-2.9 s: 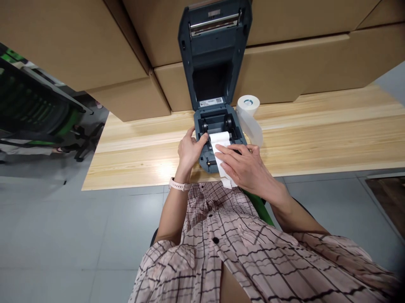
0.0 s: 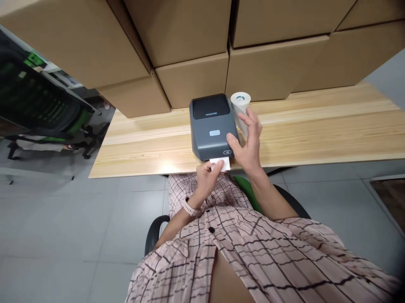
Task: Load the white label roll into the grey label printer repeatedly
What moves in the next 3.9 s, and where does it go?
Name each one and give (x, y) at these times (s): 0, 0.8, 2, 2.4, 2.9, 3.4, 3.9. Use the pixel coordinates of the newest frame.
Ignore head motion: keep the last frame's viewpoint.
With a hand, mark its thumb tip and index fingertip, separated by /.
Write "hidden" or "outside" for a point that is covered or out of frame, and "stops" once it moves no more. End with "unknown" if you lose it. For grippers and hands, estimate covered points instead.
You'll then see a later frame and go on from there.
grey label printer: (214, 129) (215, 125) (214, 112) (212, 111) (212, 112) (215, 111) (212, 106)
small white label roll: hidden hidden (213, 122) (270, 125) (255, 128) stops
large white label roll: (240, 105) (240, 105) (240, 105) (240, 105) (238, 105) (241, 94) (210, 124)
left hand: (227, 159)/(224, 169) (187, 134)/(188, 129) (193, 131)/(193, 115) (194, 130)/(194, 117) (193, 130)/(190, 113) stops
right hand: (228, 136)/(230, 111) (235, 135)/(229, 98) (223, 125)/(206, 113) (268, 130)/(267, 119) (247, 114)/(239, 97) (239, 110)/(229, 99) (213, 134)/(208, 123)

